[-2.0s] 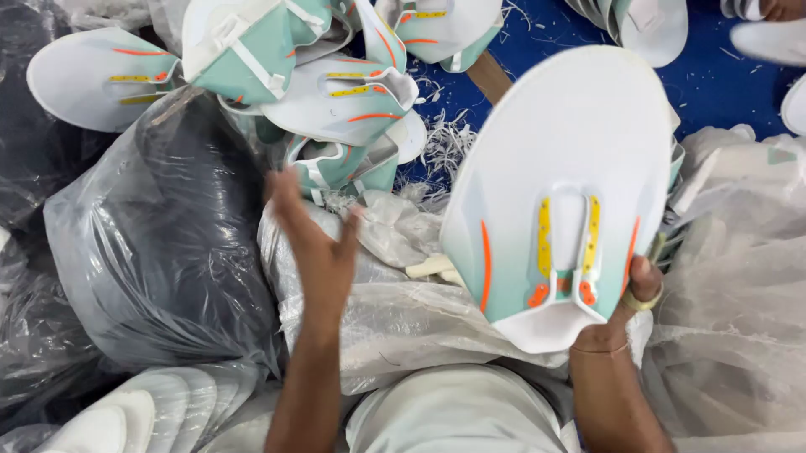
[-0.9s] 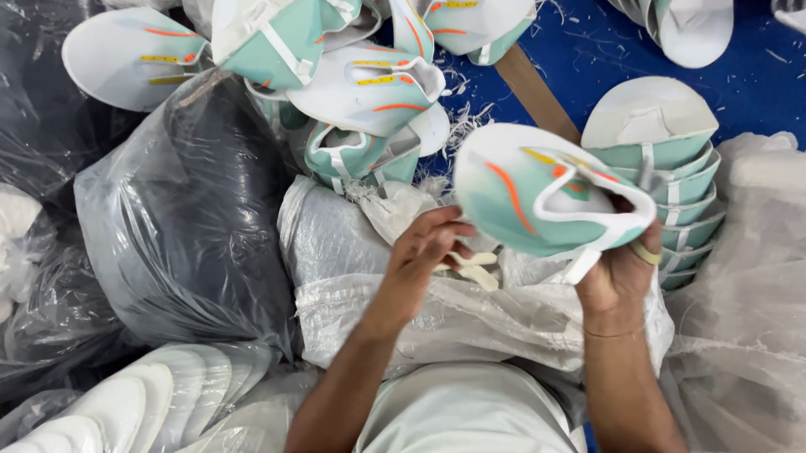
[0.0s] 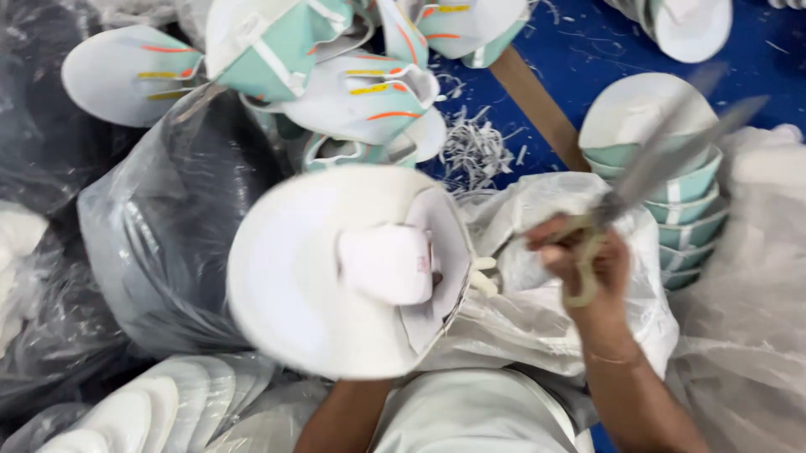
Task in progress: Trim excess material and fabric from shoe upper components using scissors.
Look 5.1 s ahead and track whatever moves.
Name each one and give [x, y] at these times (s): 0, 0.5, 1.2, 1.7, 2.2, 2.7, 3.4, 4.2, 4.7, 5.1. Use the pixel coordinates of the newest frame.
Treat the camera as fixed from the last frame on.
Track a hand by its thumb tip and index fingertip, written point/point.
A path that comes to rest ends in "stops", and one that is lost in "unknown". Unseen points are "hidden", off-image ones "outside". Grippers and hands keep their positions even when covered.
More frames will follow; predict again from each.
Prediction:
large scissors with brass handles: [609, 208] [542, 269] [521, 239] [575, 193] [464, 293] [461, 289] [466, 295] [470, 261] [482, 249] [476, 251]
white and mint shoe upper: [353, 271] [315, 270] [405, 321] [425, 304] [321, 331] [337, 335] [308, 346] [344, 345] [362, 343] [371, 338]
left hand: [440, 241]/[488, 239] [381, 241]/[418, 220] [437, 244]/[449, 210] [411, 246]/[430, 220] [307, 208]/[333, 199] [347, 229]/[362, 218] [357, 260]/[390, 245] [374, 275]/[402, 250] [369, 322]/[389, 298] [372, 354]/[388, 326]
right hand: [552, 256]/[547, 248] [529, 316]/[523, 288] [463, 273]/[480, 249] [522, 217]/[528, 221] [460, 354]/[480, 288] [450, 334]/[487, 296] [470, 345]/[496, 288] [459, 297]/[502, 259] [494, 275]/[519, 261] [480, 279]/[516, 259]

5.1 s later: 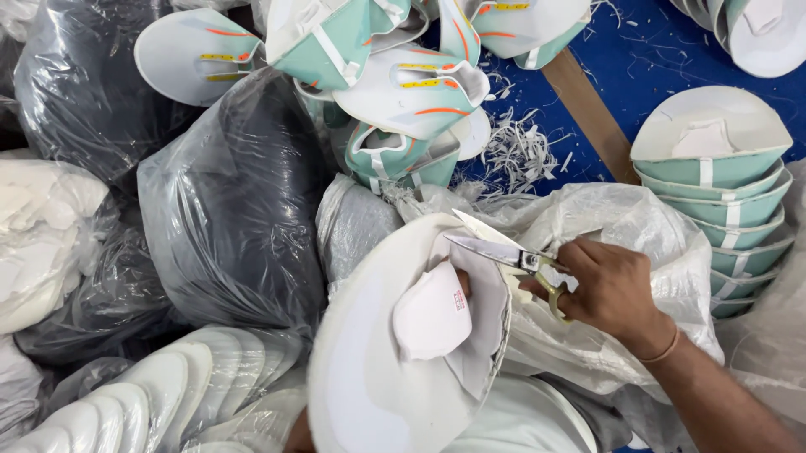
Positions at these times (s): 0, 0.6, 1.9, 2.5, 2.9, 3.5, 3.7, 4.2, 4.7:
large scissors with brass handles: [528, 260] [541, 238] [522, 269] [526, 263] [528, 252] [567, 264] [545, 298] [585, 258] [677, 188]
white and mint shoe upper: [411, 333] [401, 326] [438, 326] [438, 325] [446, 325] [428, 315] [422, 320] [445, 277] [694, 122]
left hand: [410, 350]/[429, 324] [406, 359]/[419, 331] [406, 345]/[407, 319] [408, 344]/[405, 320] [407, 346]/[400, 323] [401, 330]/[390, 312] [434, 278]/[419, 254] [446, 271]/[429, 249] [510, 294]/[532, 294]
right hand: [528, 289]/[571, 273] [524, 270]/[561, 268] [539, 288]/[566, 279] [550, 289]/[558, 278] [533, 273]/[566, 271] [578, 280]/[610, 277] [547, 327]/[583, 302] [571, 324]/[553, 279] [632, 214]/[648, 212]

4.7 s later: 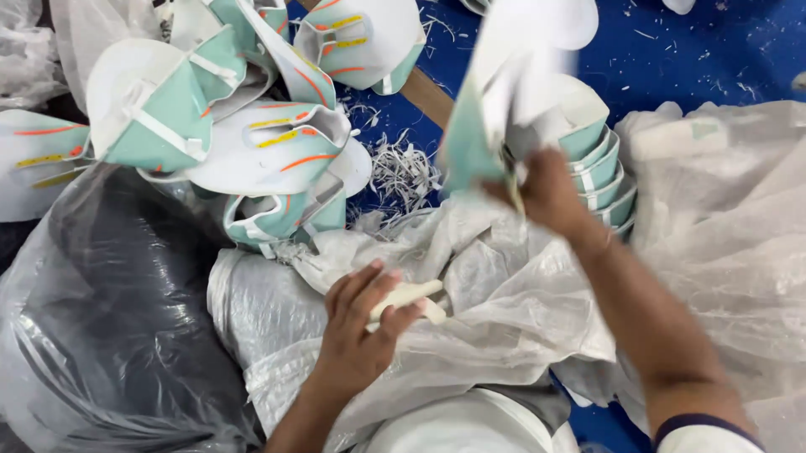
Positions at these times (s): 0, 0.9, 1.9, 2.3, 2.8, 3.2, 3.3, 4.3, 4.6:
large scissors with brass handles: [516, 157] [516, 116] [545, 197] [529, 199] [465, 270] [464, 265] [468, 277] [461, 272] [465, 258]
white and mint shoe upper: [504, 101] [552, 102] [525, 124] stops
white and mint shoe upper: [267, 148] [251, 148] [417, 250] [344, 301] [325, 315] [317, 318] [318, 310] [278, 305] [288, 308]
left hand: [400, 310]/[417, 303] [332, 207]/[306, 169] [362, 327]/[302, 291] [321, 325]/[299, 281] [313, 343]/[292, 292] [313, 346]/[286, 296] [314, 343]/[288, 298] [247, 358]/[213, 312] [251, 365]/[217, 308]
right hand: [490, 191]/[503, 184] [521, 143]/[542, 113] [510, 253]/[473, 202] [483, 227]/[501, 212] [485, 287]/[503, 266] [490, 270]/[500, 263] [469, 291]/[498, 277] [451, 310]/[478, 269] [455, 296]/[478, 287]

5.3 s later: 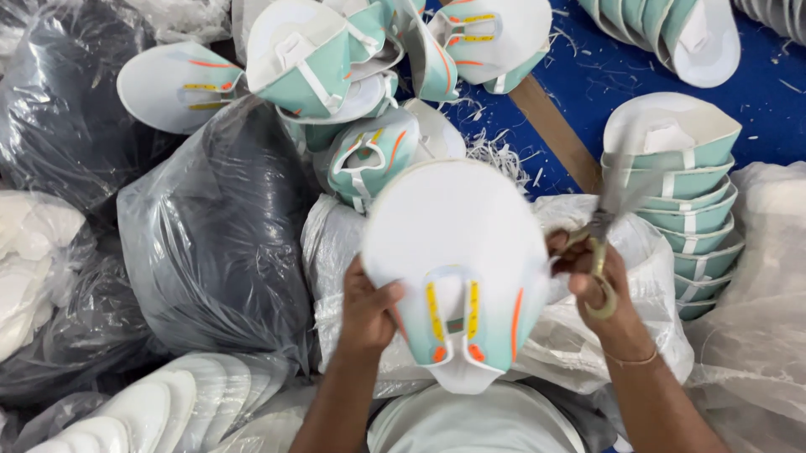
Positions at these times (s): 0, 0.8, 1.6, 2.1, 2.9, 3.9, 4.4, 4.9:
large scissors with brass handles: [600, 224] [601, 195] [608, 222] [608, 220] [573, 237] [543, 265] [549, 266] [555, 268]
white and mint shoe upper: [456, 271] [510, 258] [515, 252] [514, 237] [469, 245] [439, 242] [438, 239] [427, 246]
left hand: [399, 294]/[391, 247] [450, 303]/[472, 279] [439, 261]/[473, 246] [434, 261]/[477, 251] [479, 295]/[478, 274] [436, 284]/[427, 263] [432, 282]/[423, 260] [421, 278]/[417, 253]
right hand: [575, 285]/[559, 245] [575, 228]/[549, 217] [602, 243]/[562, 213] [598, 226]/[580, 214] [511, 293]/[528, 249] [565, 280]/[579, 272] [572, 279]/[581, 271] [587, 279]/[596, 265]

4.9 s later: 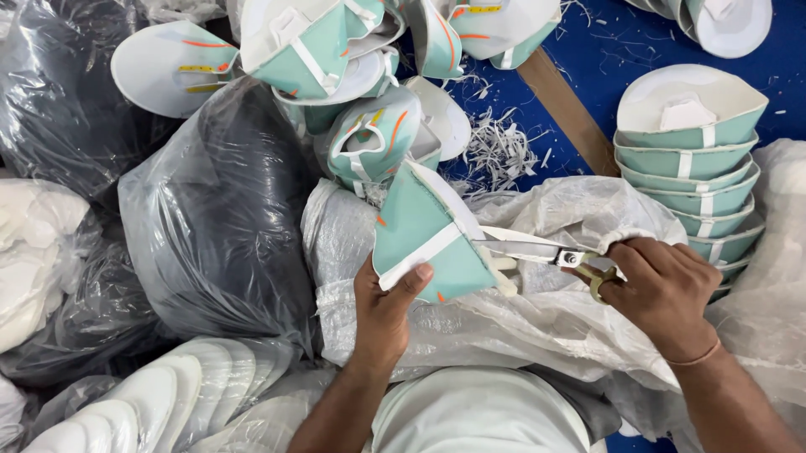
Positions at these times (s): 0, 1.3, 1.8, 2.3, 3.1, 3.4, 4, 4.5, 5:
large scissors with brass handles: [569, 258] [577, 258] [577, 265] [570, 260] [520, 265] [521, 262] [540, 262] [542, 255] [573, 247]
white and mint shoe upper: [431, 235] [435, 241] [435, 234] [437, 226] [403, 190] [412, 200] [404, 196] [407, 203] [418, 200]
left hand: [424, 269]/[421, 242] [430, 272]/[429, 244] [434, 270]/[433, 242] [441, 273]/[429, 249] [448, 288]/[434, 272] [445, 292]/[430, 278] [445, 294]/[428, 292] [452, 295]/[449, 291] [445, 297]/[444, 285]
right hand: [603, 269]/[613, 256] [603, 261]/[629, 257] [575, 278]/[621, 260] [596, 269]/[609, 265] [494, 289]/[549, 268] [507, 275]/[546, 278] [512, 284]/[558, 273] [548, 261]/[584, 255] [581, 258]/[601, 259]

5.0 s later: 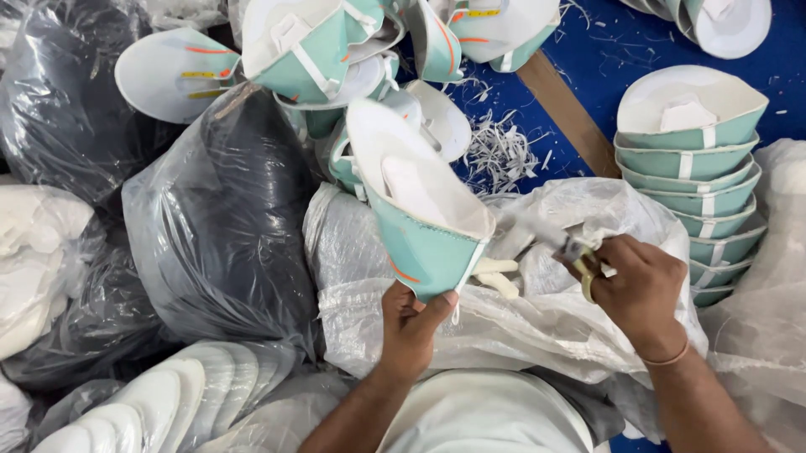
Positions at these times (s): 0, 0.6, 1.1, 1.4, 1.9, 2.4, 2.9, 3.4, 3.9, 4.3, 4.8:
large scissors with brass handles: [573, 249] [586, 237] [597, 218] [536, 217] [532, 256] [536, 251] [548, 224] [544, 246] [542, 252] [515, 251] [532, 246]
white and mint shoe upper: [418, 204] [441, 189] [501, 250] [438, 304] [448, 329] [381, 306] [410, 294] [470, 334] [476, 329] [510, 328] [475, 318]
left hand: [446, 300]/[445, 287] [462, 299]/[460, 296] [482, 317]/[494, 304] [422, 271]/[435, 268] [415, 272]/[427, 268] [377, 326]/[388, 321] [376, 339]/[387, 334] [392, 333]/[405, 327] [393, 332]/[407, 326] [401, 325]/[416, 319] [447, 259]/[464, 256]
right hand: [581, 261]/[601, 260] [548, 280]/[570, 253] [537, 261]/[554, 254] [506, 261]/[517, 255] [538, 269]/[570, 250] [520, 288]/[556, 275] [531, 261]/[556, 258] [506, 299]/[514, 271] [543, 270]/[573, 242] [542, 260]/[558, 249] [543, 265]/[570, 269]

